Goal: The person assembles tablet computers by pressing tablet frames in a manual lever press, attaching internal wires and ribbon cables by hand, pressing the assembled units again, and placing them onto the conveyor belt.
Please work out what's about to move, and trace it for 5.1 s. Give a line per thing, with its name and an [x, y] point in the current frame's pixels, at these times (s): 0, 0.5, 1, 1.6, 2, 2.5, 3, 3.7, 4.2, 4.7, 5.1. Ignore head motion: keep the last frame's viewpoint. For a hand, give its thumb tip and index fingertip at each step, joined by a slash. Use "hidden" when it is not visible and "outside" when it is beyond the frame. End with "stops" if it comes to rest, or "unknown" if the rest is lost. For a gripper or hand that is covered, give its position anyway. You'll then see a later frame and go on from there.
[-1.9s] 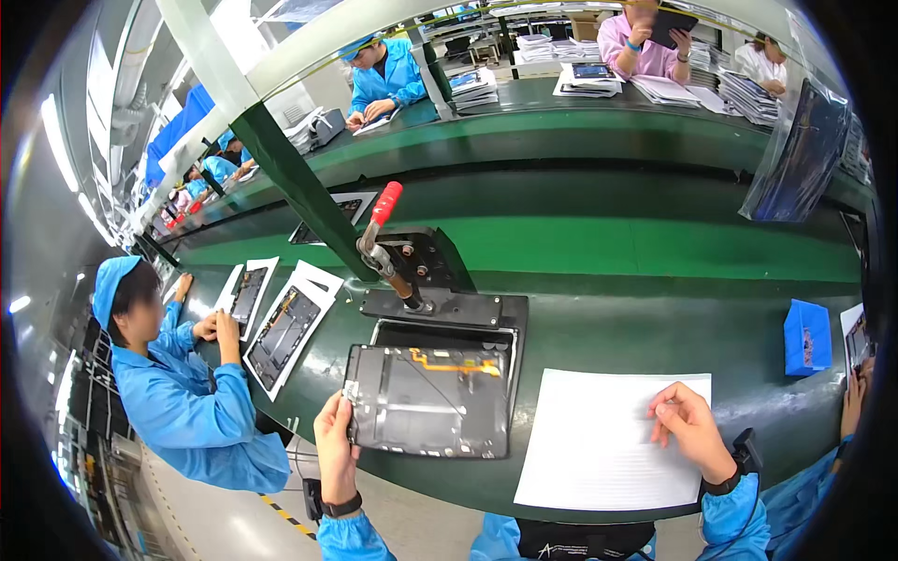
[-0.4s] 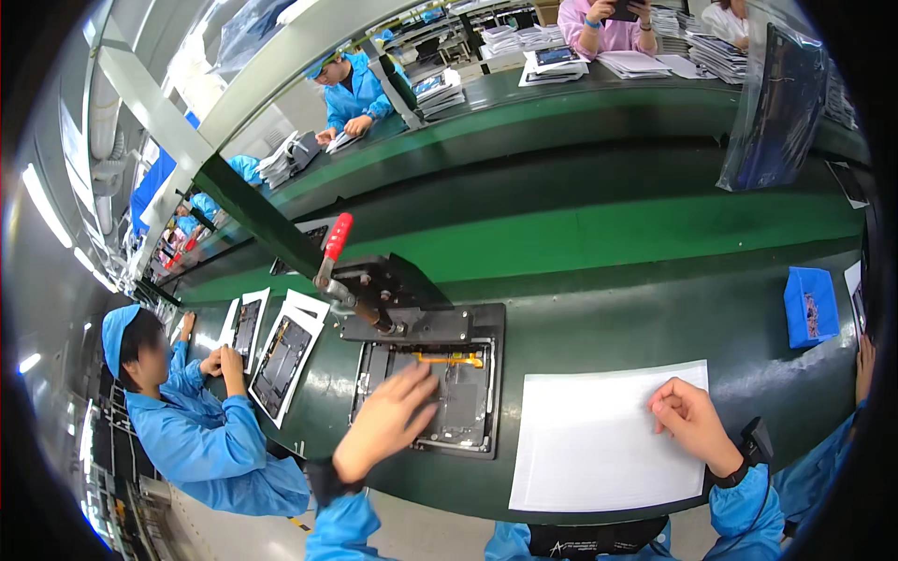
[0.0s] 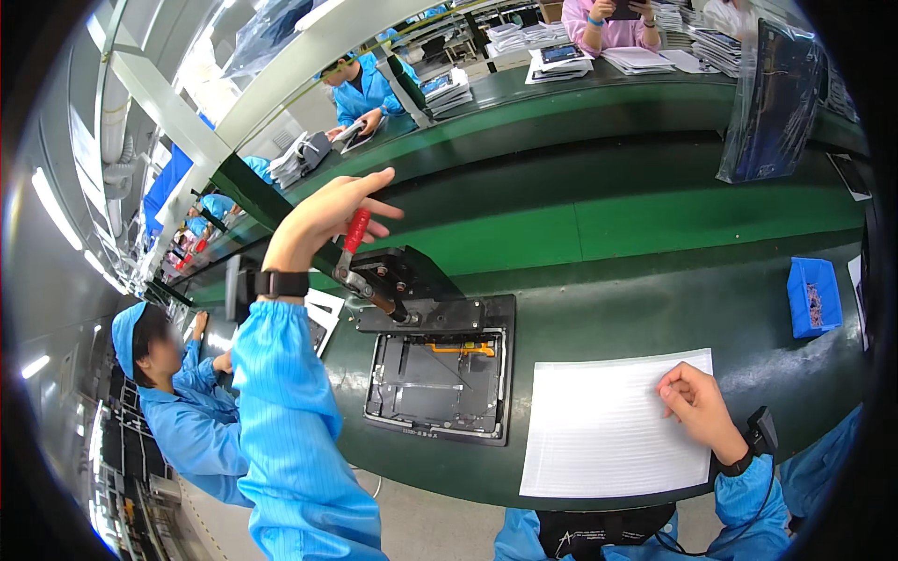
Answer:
black tablet frame with orange ribbon cable: [438, 383] [438, 383] [438, 383] [438, 383] [438, 383] [438, 383] [439, 382] [510, 436] [622, 423] [607, 413] [627, 208]
white foam sleeve: [619, 426] [619, 426] [619, 426] [619, 426] [619, 426] [619, 426] [619, 426] [619, 426] [619, 426] [607, 408] [626, 206]
red-handled press lever: [356, 229] [324, 310] [349, 350] [354, 364] [314, 348] [328, 244] [352, 234] stops
left hand: [382, 174]/[379, 189] [367, 301]/[365, 339] [387, 349]/[393, 363] [366, 377]/[376, 385] [293, 330]/[319, 378] [346, 210]/[348, 200] [428, 432]/[423, 421] [494, 498]/[486, 507] [619, 491]/[617, 486] [635, 481]/[636, 471] [635, 486]/[639, 468]
right hand: [662, 390]/[662, 392] [661, 396]/[664, 395] [663, 392]/[666, 393] [685, 374]/[685, 381] [677, 374]/[678, 379] [669, 378]/[670, 383] [673, 371]/[674, 374] [668, 420]/[652, 424] [716, 410]/[727, 407] [687, 381]/[690, 371] [672, 175]/[676, 166]

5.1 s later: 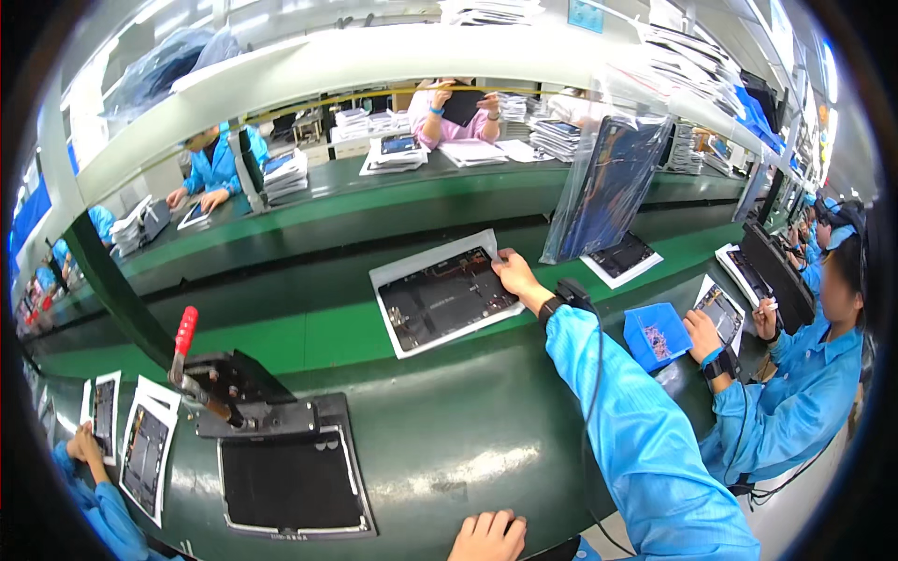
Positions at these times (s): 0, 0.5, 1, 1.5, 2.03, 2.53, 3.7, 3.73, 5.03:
black tablet frame with orange ribbon cable: [446, 297] [442, 268] stops
white foam sleeve: [445, 295] [449, 276] stops
black tablet frame with orange ribbon cable: [620, 254] [611, 255] [597, 264] [502, 459] [508, 466] [515, 467] [494, 475] [495, 473] [491, 481]
white foam sleeve: [622, 261] [612, 260] [589, 269] [496, 478] [501, 474] [508, 469] [493, 476] [494, 473] [479, 476]
left hand: [523, 536]/[520, 521] [517, 536]/[515, 521] [463, 488]/[489, 476] [437, 512]/[438, 497] [404, 505]/[419, 487] [430, 512]/[438, 499] [405, 498]/[391, 481] [403, 499]/[389, 481] [558, 487]/[566, 470]
right hand: [491, 259]/[496, 250] [586, 289]/[595, 281] [572, 281]/[568, 267] [484, 547]/[484, 531] [569, 441]/[572, 435] [586, 446]/[587, 437] [566, 443]/[559, 426] [567, 441]/[560, 424] [601, 443]/[601, 442]

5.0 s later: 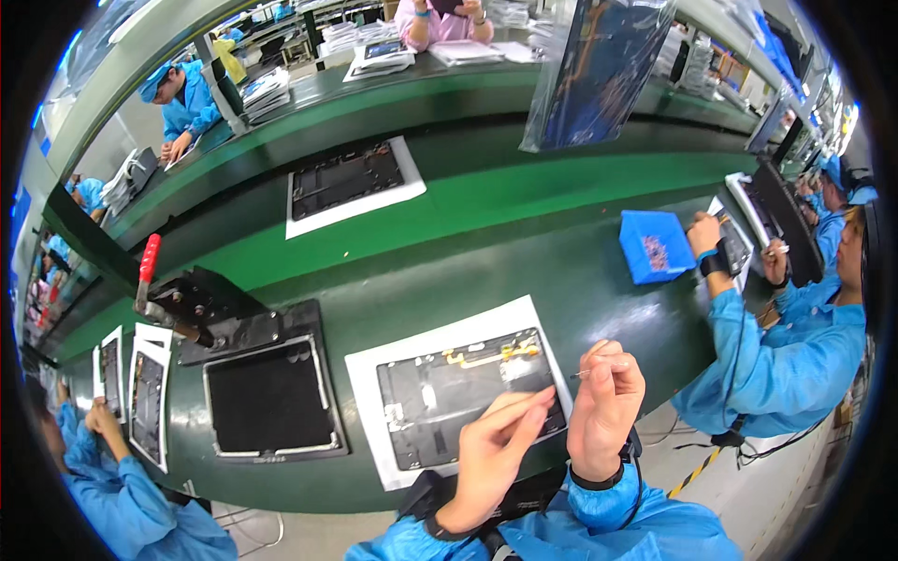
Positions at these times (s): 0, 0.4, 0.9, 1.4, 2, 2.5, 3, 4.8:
tiny component with thin wires: [577, 374] [519, 401] [491, 402] [498, 383] hidden hidden hidden hidden
left hand: [539, 413]/[549, 394] [517, 418]/[527, 405] [485, 414]/[495, 407] [482, 385]/[484, 383] [498, 353]/[505, 339] [479, 384]/[492, 364] [493, 391]/[478, 386] unknown
right hand: [588, 367]/[587, 365] [517, 412]/[533, 404] [517, 402]/[507, 380] [518, 364]/[519, 358] [538, 309]/[535, 311] [518, 352]/[518, 349] [513, 348]/[514, 343] [519, 352]/[512, 340]

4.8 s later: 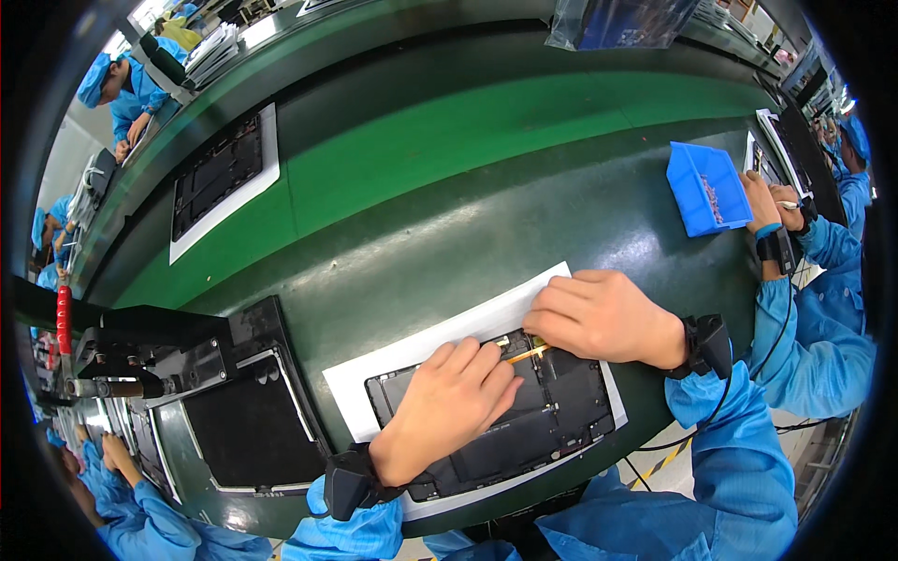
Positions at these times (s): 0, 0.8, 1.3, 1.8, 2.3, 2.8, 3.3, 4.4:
tiny component with thin wires: hidden [528, 357] [509, 368] [514, 386] [516, 374] [514, 380] hidden hidden
right hand: [550, 339]/[542, 325] [545, 364]/[550, 354] [532, 391]/[528, 362] [527, 395]/[520, 376] [528, 372]/[525, 357] [527, 384]/[527, 369] [524, 373]/[520, 361] [539, 350]/[546, 331]

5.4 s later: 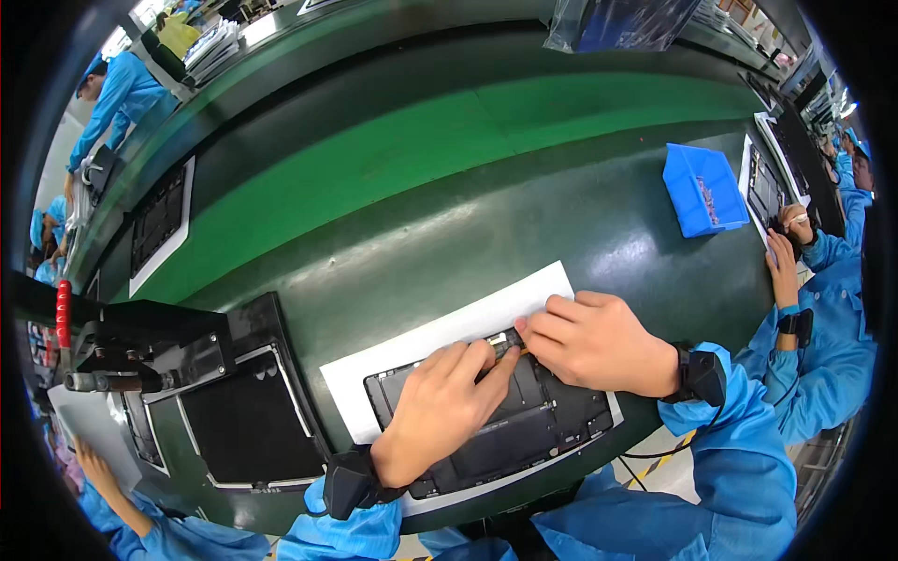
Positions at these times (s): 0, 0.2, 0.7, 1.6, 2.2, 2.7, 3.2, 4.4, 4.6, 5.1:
black tablet frame with orange ribbon cable: [490, 408] [490, 408] [490, 408] [490, 408] [490, 408] [490, 408] [490, 408] [329, 493] [265, 453] [233, 421]
left hand: [497, 377]/[514, 353] [500, 373]/[510, 354] [498, 369]/[516, 341] [494, 368]/[520, 338] [491, 383]/[525, 354] [490, 384]/[523, 352] [502, 377]/[527, 355] [236, 515]/[250, 522] [198, 491]/[211, 495] [174, 458]/[175, 452]
right hand: [550, 351]/[538, 334] [562, 350]/[545, 322] [559, 362]/[555, 348] [557, 374]/[552, 365] [554, 363]/[551, 344] [530, 335]/[534, 320] [532, 333]/[535, 320] [702, 381]/[733, 320] [704, 409]/[732, 361] [767, 436]/[788, 395]

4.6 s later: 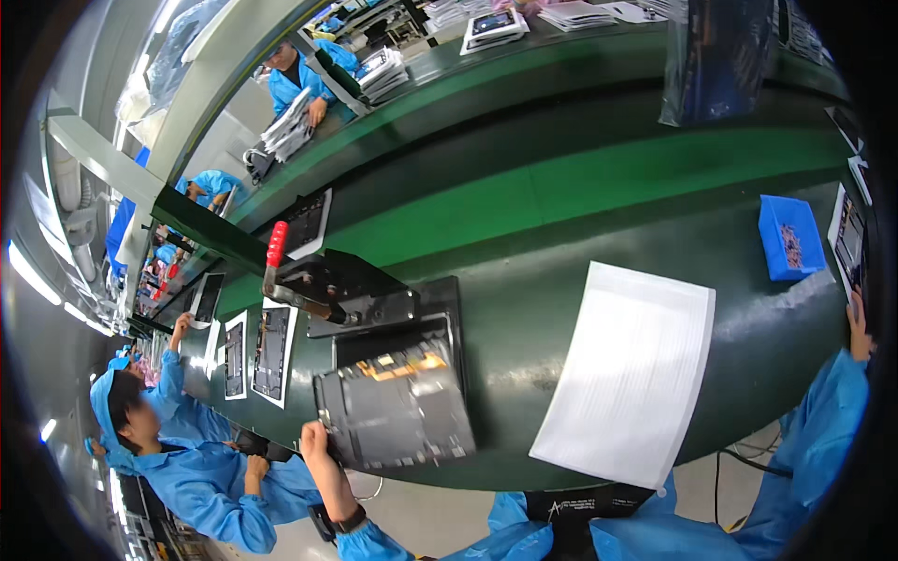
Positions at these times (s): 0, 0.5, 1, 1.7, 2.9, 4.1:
black tablet frame with orange ribbon cable: [396, 407] [372, 379] [401, 375] [394, 379] stops
white foam sleeve: [627, 374] [627, 374] [627, 374] [614, 383] [585, 399] [559, 387]
red-handled press lever: [276, 244] [276, 244] [276, 244] [276, 244] [226, 312] [300, 380]
left hand: [316, 421]/[325, 429] [299, 394]/[301, 391] [333, 382]/[332, 371] [352, 379]/[336, 358] [195, 269]/[232, 316] [309, 393]/[314, 392]
right hand: [753, 414]/[778, 374] [802, 460]/[824, 418] [768, 441]/[787, 403] [658, 402]/[639, 345] [624, 404]/[638, 351] [630, 347]/[631, 316]

